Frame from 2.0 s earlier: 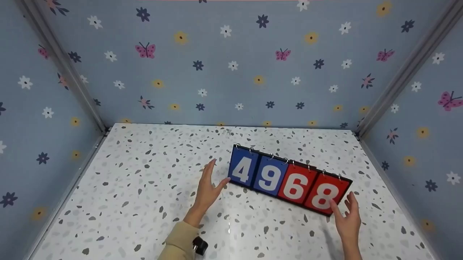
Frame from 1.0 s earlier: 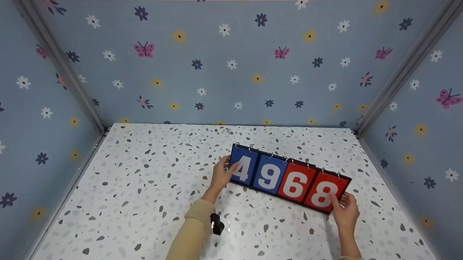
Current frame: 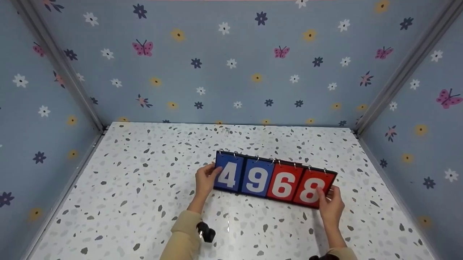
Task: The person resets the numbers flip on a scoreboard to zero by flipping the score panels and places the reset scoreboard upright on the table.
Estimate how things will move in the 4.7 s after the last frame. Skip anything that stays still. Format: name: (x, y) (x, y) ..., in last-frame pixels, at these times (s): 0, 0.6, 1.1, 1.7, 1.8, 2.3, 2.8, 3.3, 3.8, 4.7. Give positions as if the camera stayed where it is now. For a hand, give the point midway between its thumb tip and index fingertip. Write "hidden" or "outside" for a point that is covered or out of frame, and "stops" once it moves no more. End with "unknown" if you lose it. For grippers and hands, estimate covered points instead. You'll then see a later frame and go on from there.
flip scoreboard: (272, 181) (259, 184) (250, 187) (245, 190) stops
red number 8 card: (313, 189) (302, 189) (293, 190) (289, 192) (288, 192) (288, 193) (288, 193) (289, 192) (291, 194) (292, 202)
left hand: (215, 163) (201, 172) (190, 178) (184, 183) stops
right hand: (317, 183) (306, 181) (297, 183) (292, 185) (291, 185) (295, 186) (291, 190) (290, 190) (292, 190) (297, 192)

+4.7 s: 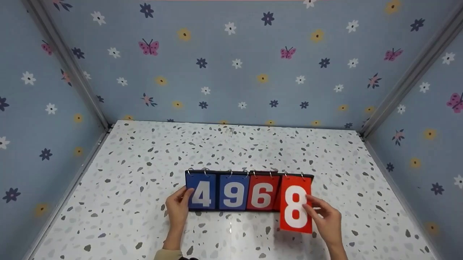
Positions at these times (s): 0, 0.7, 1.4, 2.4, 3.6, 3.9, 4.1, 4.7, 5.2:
red number 8 card: (296, 205) (308, 191) (304, 153) (294, 166) hidden hidden hidden hidden hidden
red number 7 card: hidden (293, 196) (293, 196) (293, 196) (293, 195) (293, 195) (294, 196) (297, 203) (302, 204)
right hand: (301, 195) (311, 184) (308, 155) (303, 158) (298, 189) (296, 190) (297, 191) (301, 193) (309, 190)

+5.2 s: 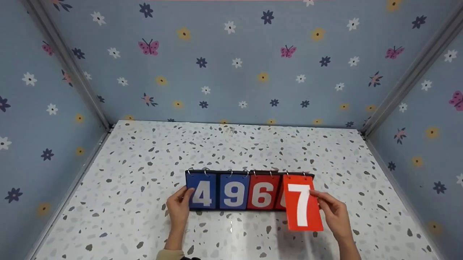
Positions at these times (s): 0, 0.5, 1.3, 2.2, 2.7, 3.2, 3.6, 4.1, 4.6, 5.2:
red number 7 card: (302, 204) (309, 188) (302, 149) hidden hidden hidden hidden hidden hidden hidden
red number 6 card: hidden (293, 195) (293, 195) (293, 195) (293, 195) (293, 195) (293, 194) (293, 194) (294, 196) (299, 202)
right hand: (309, 190) (311, 180) (304, 151) (300, 159) (313, 169) (303, 185) (297, 188) (296, 189) (298, 191) (303, 192)

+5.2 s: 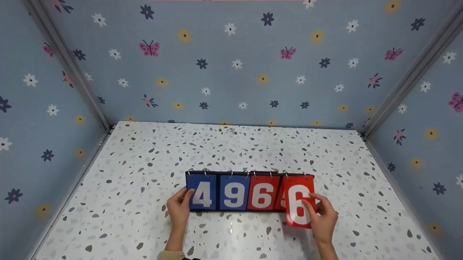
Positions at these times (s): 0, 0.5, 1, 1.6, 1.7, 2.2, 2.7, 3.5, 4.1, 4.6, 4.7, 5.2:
red number 6 card: (299, 203) (304, 204) (309, 188) (304, 156) (302, 151) (295, 153) hidden hidden hidden hidden hidden hidden
right hand: (303, 193) (312, 190) (314, 180) (308, 156) (307, 153) (302, 153) (306, 158) (302, 184) (297, 187) (297, 190) (297, 191) (302, 190)

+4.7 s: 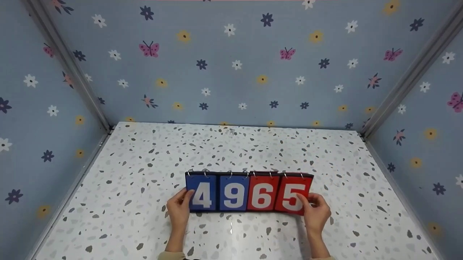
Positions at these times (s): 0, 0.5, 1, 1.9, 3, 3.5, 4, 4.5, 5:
red number 5 card: (294, 196) (297, 201) (299, 205) (311, 181) (292, 156) hidden hidden hidden hidden
right hand: (297, 191) (302, 190) (305, 192) (310, 176) (300, 153) (304, 161) (311, 176) (301, 186) (297, 190)

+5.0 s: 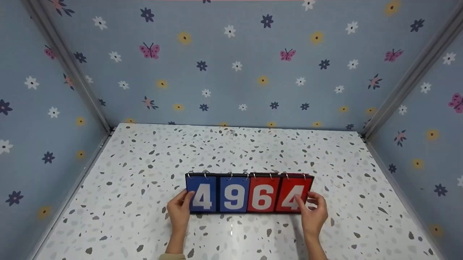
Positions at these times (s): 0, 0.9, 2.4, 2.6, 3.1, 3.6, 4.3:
red number 4 card: (293, 196) (295, 200) (306, 195) (311, 183) (303, 153) (295, 152) hidden
right hand: (297, 191) (299, 193) (310, 184) (311, 177) (305, 157) (301, 153) (309, 162)

